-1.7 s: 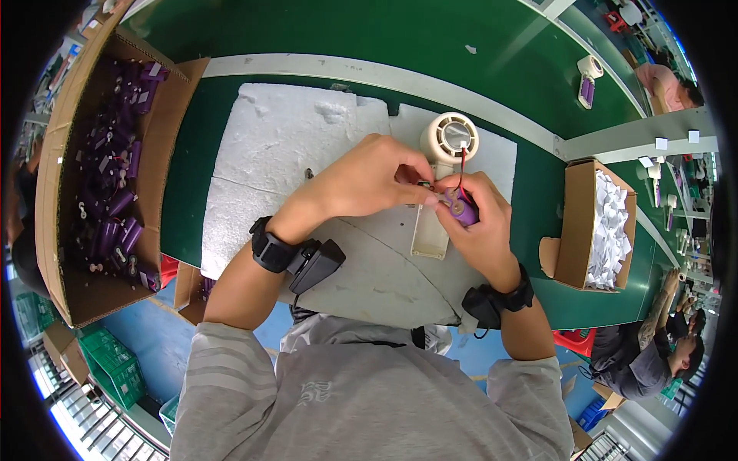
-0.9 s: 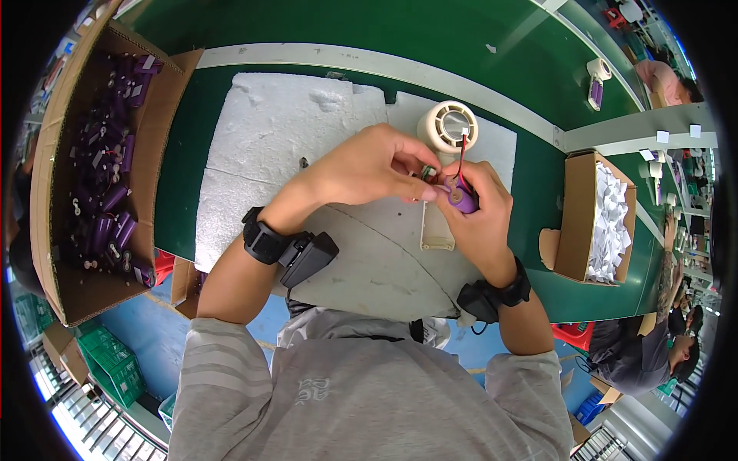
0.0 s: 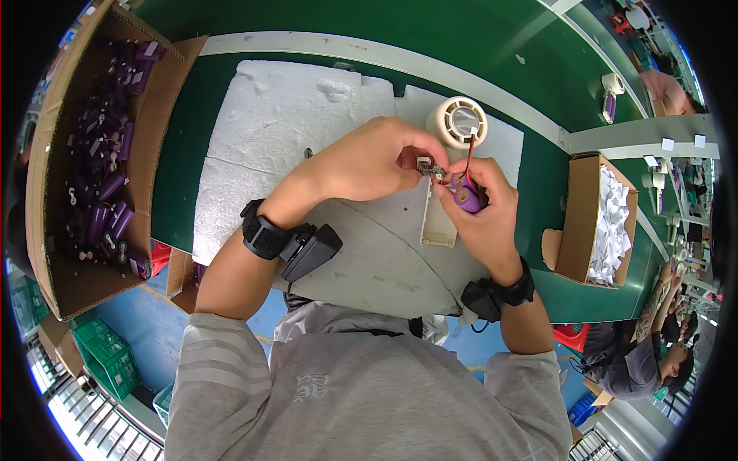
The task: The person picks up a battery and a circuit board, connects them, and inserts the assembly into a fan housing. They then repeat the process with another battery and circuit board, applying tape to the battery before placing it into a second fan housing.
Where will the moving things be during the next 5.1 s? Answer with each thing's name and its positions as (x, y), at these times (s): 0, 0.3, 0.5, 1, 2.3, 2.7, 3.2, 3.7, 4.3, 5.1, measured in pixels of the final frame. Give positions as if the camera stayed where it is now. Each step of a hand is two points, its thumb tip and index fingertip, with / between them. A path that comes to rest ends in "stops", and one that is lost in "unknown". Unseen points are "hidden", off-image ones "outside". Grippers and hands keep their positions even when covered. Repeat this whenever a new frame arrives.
purple battery pack with wires: (466, 194) (463, 198) (462, 199) (464, 205) (484, 209) (483, 207) (482, 210) stops
small green circuit board: (430, 169) (431, 172) (426, 175) (430, 185) (422, 184) (420, 168) (420, 169) (426, 167) (434, 163) (440, 164)
left hand: (416, 178)/(441, 170) (416, 177)/(442, 167) (413, 176)/(441, 173) (429, 193)/(439, 186) (447, 172)/(435, 178) (442, 180)/(430, 182) (440, 183)/(432, 179) (423, 192)/(440, 174) (424, 189)/(440, 159) (425, 181)/(453, 155)
right hand: (436, 189)/(452, 167) (435, 192)/(453, 164) (438, 193)/(452, 164) (437, 199)/(448, 166) (455, 187)/(461, 186) (454, 185)/(458, 179) (451, 187)/(454, 175) (452, 193)/(451, 185) stops

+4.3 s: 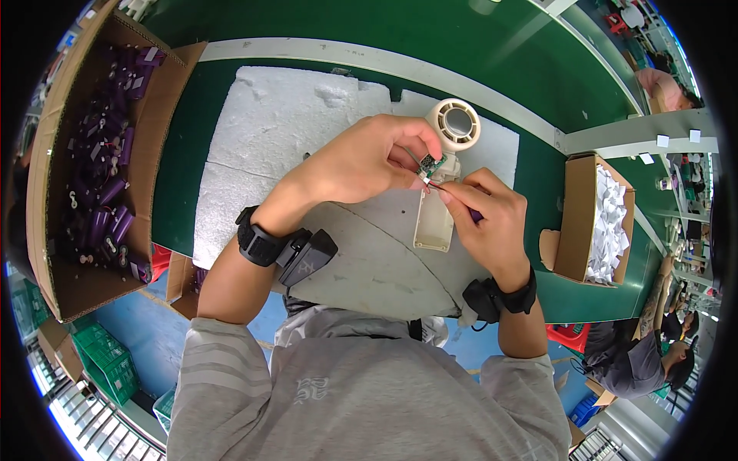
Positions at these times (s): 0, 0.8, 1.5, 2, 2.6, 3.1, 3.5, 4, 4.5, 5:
purple battery pack with wires: (475, 214) (474, 215) (481, 203) (480, 202) (486, 197) (488, 196) (483, 193) (484, 195) (483, 202) (481, 203)
small green circuit board: (430, 166) (437, 166) (450, 175) (454, 175) (450, 171) (451, 169) (448, 173) (448, 174) (443, 179) (442, 178)
left hand: (421, 191)/(436, 161) (422, 184)/(449, 157) (423, 184)/(445, 164) (432, 181)/(444, 165) (431, 187)/(445, 163) (430, 181)/(430, 162) (428, 189)/(423, 184) (426, 192)/(421, 190) (428, 195)/(426, 169) (420, 189)/(430, 167)
right hand: (443, 195)/(445, 189) (446, 197)/(447, 187) (444, 185)/(463, 166) (446, 184)/(459, 156) (450, 179)/(460, 160) (456, 177)/(463, 169) (453, 180)/(459, 174) (454, 179)/(460, 175) (452, 188)/(455, 172) (453, 185)/(455, 169)

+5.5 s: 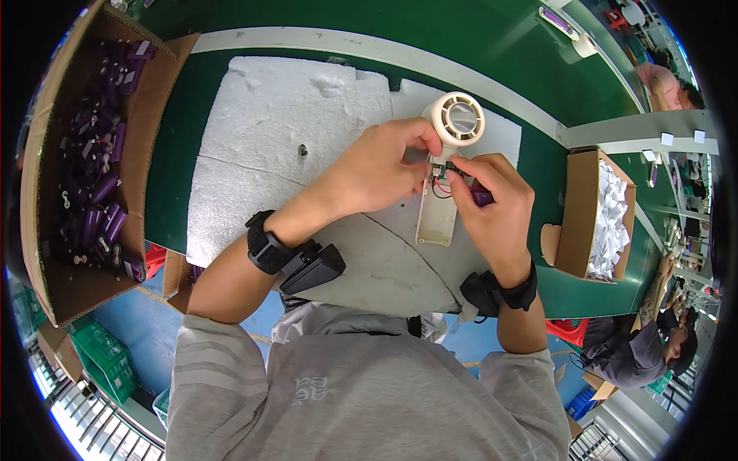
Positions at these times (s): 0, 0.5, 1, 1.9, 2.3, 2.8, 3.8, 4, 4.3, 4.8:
cream handheld fan housing: (444, 171) (446, 170) (428, 141) (430, 145) (428, 145) (427, 144) (427, 142) (426, 144) (424, 142) (430, 159)
purple battery pack with wires: (481, 195) (484, 195) (457, 217) (484, 195) (452, 205) (421, 205) (420, 186) (419, 187) (415, 182) (420, 214)
small green circuit board: (444, 169) (444, 172) (431, 142) (430, 147) (429, 149) (433, 155) (429, 153) (428, 153) (427, 152) (429, 164)
left hand: (425, 171)/(431, 158) (423, 170)/(453, 168) (417, 154)/(443, 139) (425, 167)/(443, 138) (423, 164)/(443, 141) (417, 157)/(440, 142) (425, 155)/(443, 143) (423, 160)/(441, 144) (417, 178)/(434, 148) (424, 187)/(444, 155)
right hand: (454, 175)/(458, 160) (453, 174)/(465, 173) (460, 205)/(447, 157) (493, 242)/(462, 143) (457, 254)/(449, 157) (422, 242)/(425, 179) (425, 226)/(433, 187) (428, 224)/(435, 187) (422, 219)/(439, 165) (429, 203)/(438, 163)

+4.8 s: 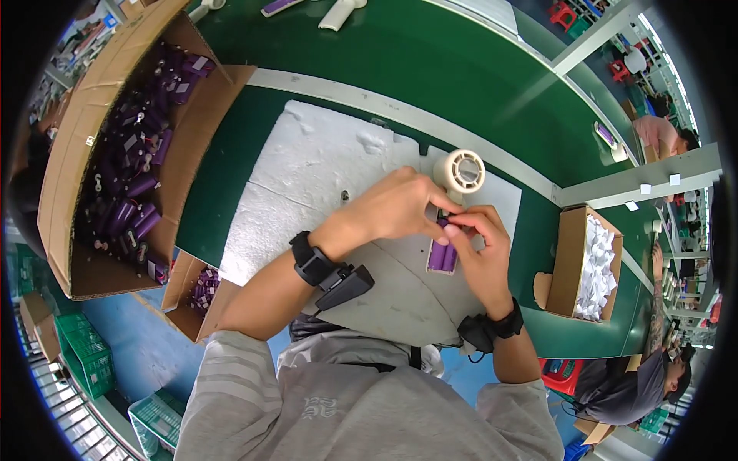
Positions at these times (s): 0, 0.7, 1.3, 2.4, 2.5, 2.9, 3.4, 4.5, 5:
cream handheld fan housing: (451, 211) (469, 147) (600, 157) stops
purple battery pack with wires: (443, 250) (476, 171) (575, 160) stops
purple battery pack with wires: hidden hidden hidden (484, 217) (491, 211) (490, 215) (478, 199) (481, 202) (479, 209)
left hand: (439, 235)/(457, 210) (440, 189)/(454, 157) (163, 132)/(145, 131) (484, 203)/(485, 180) (488, 235)/(501, 195) (488, 243)/(508, 194) (481, 190)/(491, 186) (481, 199)/(492, 202) (488, 208)/(495, 201)
right hand: (441, 249)/(451, 216) (463, 207)/(470, 163) (457, 208)/(456, 203) (490, 205)/(476, 189) (506, 205)/(485, 188) (507, 211)/(487, 184) (470, 220)/(460, 232) stops

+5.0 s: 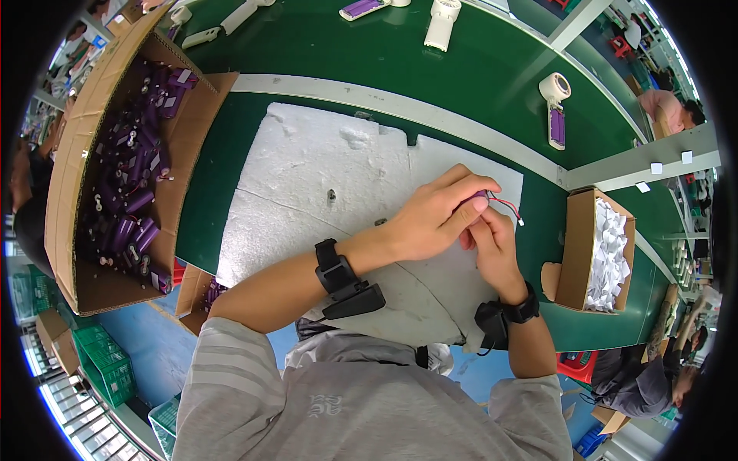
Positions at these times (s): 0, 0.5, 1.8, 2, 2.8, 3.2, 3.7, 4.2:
purple battery pack with wires: (476, 201) (474, 201) (467, 197) (460, 193) (489, 203) (485, 200) (471, 231) (475, 228)
cream handheld fan housing: (243, 13) (243, 13) (243, 13) (280, 0) (444, 104) (461, 211) stops
small green circuit board: hidden hidden hidden hidden hidden (442, 184) (438, 209) (438, 206)
left hand: (483, 200)/(493, 192) (475, 187)/(490, 184) (341, 40)/(315, 28) (281, 22)/(260, 22) (423, 139)/(421, 132) (448, 207)/(452, 196) (440, 222)/(453, 209) (438, 214)/(453, 209)
right hand: (470, 216)/(459, 223) (473, 218)/(464, 233) (450, 220)/(465, 173) (446, 216)/(461, 171) (472, 186)/(475, 184) (468, 207)/(481, 194) (453, 224)/(466, 209) (453, 224)/(468, 209)

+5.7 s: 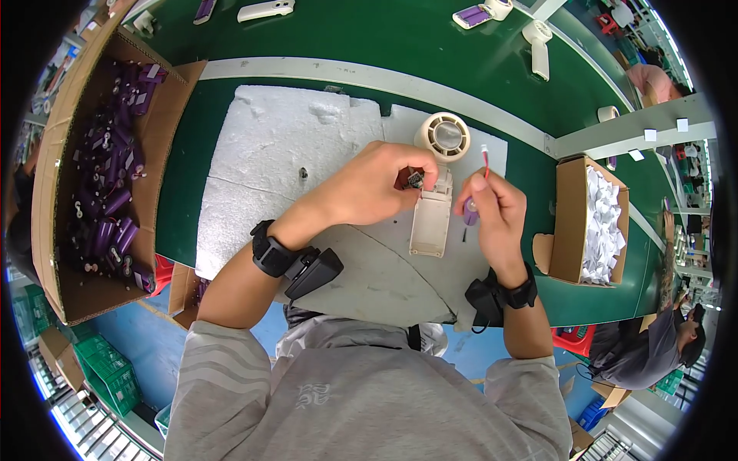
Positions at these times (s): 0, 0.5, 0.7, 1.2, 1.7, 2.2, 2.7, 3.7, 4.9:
small green circuit board: (415, 180) (415, 185) (415, 187) (415, 192) (416, 187) (414, 177) (423, 173) (423, 173) (447, 176)
left hand: (418, 196)/(423, 186) (438, 183)/(426, 188) (433, 179)/(428, 183) (429, 180)/(434, 183) (433, 179)/(437, 184) (414, 193)/(434, 177) (415, 193)/(430, 171) (417, 192)/(432, 169) (419, 185)/(438, 168)
right hand: (468, 182)/(459, 188) (438, 199)/(441, 193) (439, 195)/(445, 193) (438, 196)/(435, 187) (440, 193)/(435, 192) (438, 198)/(434, 197) (435, 196)/(435, 200) (437, 197)/(437, 196) (438, 185)/(454, 164)

